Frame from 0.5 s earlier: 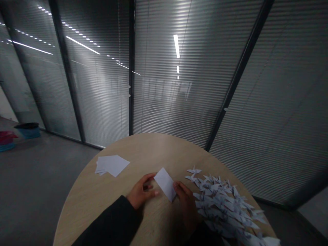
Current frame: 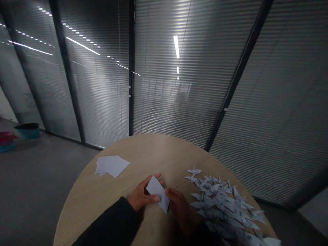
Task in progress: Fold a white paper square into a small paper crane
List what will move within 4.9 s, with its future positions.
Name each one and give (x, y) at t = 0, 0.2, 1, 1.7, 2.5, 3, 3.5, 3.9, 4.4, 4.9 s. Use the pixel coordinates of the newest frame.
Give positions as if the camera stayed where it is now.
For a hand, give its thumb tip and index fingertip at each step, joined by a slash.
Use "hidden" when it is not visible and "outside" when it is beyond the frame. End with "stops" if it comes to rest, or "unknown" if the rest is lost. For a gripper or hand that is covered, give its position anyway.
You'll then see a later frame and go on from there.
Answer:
white paper square with printed text: (159, 193) (160, 194) (156, 186) (160, 192) (163, 201) (156, 189) (162, 194) (159, 198) stops
left hand: (158, 201)/(161, 175) (159, 206)/(161, 176) (156, 188)/(157, 175) (156, 191)/(159, 184) (160, 197)/(163, 190) (156, 185)/(154, 184) (159, 195)/(160, 190) (158, 187)/(158, 193) (156, 185)/(160, 190) (156, 183)/(159, 191)

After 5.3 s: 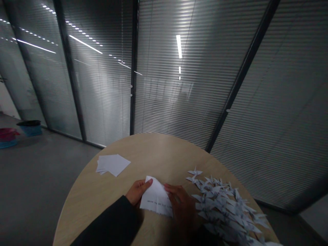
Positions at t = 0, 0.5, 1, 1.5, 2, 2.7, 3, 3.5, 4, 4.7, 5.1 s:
white paper square with printed text: (156, 197) (152, 196) (150, 197) (149, 198) (149, 198) (154, 200) stops
left hand: (155, 179)/(155, 191) (151, 176)/(155, 182) (152, 175)/(154, 181) (153, 181)/(154, 187) (154, 181)/(154, 186) (159, 185)/(159, 188) (161, 187)/(160, 188) (157, 182)/(158, 185) (155, 178)/(156, 182) (156, 179)/(155, 184) (154, 178)/(154, 185)
right hand: (170, 192)/(164, 189) (165, 200)/(156, 196) (163, 202)/(156, 198) (161, 206)/(154, 201) (161, 207)/(154, 202) (161, 191)/(161, 193) (159, 195)/(161, 205) stops

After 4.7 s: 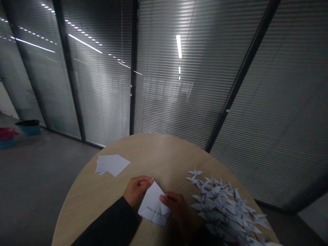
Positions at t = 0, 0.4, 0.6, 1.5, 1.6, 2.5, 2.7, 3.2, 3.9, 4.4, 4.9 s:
left hand: (156, 179)/(155, 185) (154, 179)/(154, 185) (154, 177)/(154, 186) (153, 178)/(151, 188) (152, 176)/(150, 188) (157, 181)/(151, 193) (156, 180)/(150, 193) (154, 177)/(148, 194) (162, 194)/(157, 194) (160, 191)/(154, 195) (161, 192)/(155, 197)
right hand: (160, 196)/(162, 206) (159, 197)/(163, 207) (159, 196)/(163, 206) (157, 198)/(162, 209) (156, 199)/(161, 210) (156, 200)/(158, 210) (156, 200)/(159, 211) (155, 201)/(161, 213) (158, 199)/(157, 207) (158, 198)/(157, 208) (158, 200)/(159, 211)

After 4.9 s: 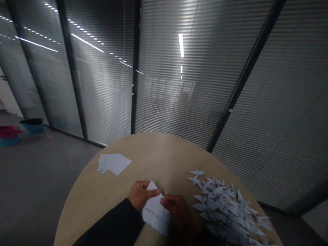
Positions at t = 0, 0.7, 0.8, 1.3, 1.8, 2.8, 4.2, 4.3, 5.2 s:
white paper square with printed text: (156, 209) (155, 203) (155, 203) (157, 207) (159, 213) (158, 208) (163, 197) (165, 198) (157, 192)
left hand: (163, 192)/(157, 196) (161, 186)/(155, 190) (161, 186)/(155, 190) (165, 194)/(160, 192) (164, 191)/(159, 198) (159, 184)/(161, 193) (154, 179)/(154, 190) (155, 179)/(156, 190) (159, 187)/(159, 195)
right hand: (160, 200)/(161, 211) (162, 195)/(163, 206) (162, 195)/(163, 205) (162, 195)/(162, 200) unknown

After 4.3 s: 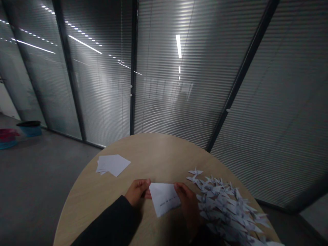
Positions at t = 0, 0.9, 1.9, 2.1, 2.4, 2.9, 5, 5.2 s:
white paper square with printed text: (164, 197) (155, 192) (157, 193) (158, 194) (158, 194) (158, 195) (169, 185) (168, 186)
left hand: (153, 179)/(155, 190) (157, 187)/(157, 195) (160, 195)/(164, 197) (161, 191)/(166, 198) (162, 198)/(166, 201) (162, 199)/(167, 201) (155, 179)/(157, 182) (154, 178)/(155, 183)
right hand: (175, 184)/(173, 188) (170, 191)/(163, 187) (163, 195)/(166, 195) (163, 195)/(168, 191) (163, 195)/(168, 181) (164, 194)/(169, 178) (174, 183)/(178, 179) (174, 184)/(178, 179)

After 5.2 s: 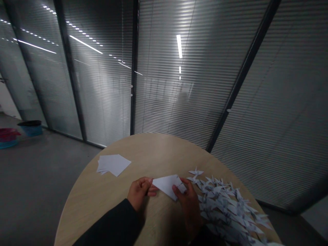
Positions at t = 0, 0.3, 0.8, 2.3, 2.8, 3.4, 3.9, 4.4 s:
white paper square with printed text: (169, 186) (169, 186) (166, 188) (165, 196) (161, 185) (161, 182) (164, 184) (166, 184)
left hand: (155, 179)/(155, 183) (157, 179)/(155, 183) (164, 187)/(158, 190) (168, 211)/(162, 216) (165, 196)/(162, 203) (167, 194)/(163, 200) (169, 199)/(167, 202) (169, 200)/(166, 205)
right hand: (174, 184)/(178, 180) (173, 185)/(177, 181) (171, 186)/(175, 182) (169, 192)/(174, 174) (161, 195)/(161, 201) (189, 181)/(184, 182) (170, 189)/(170, 195) (167, 191)/(169, 200)

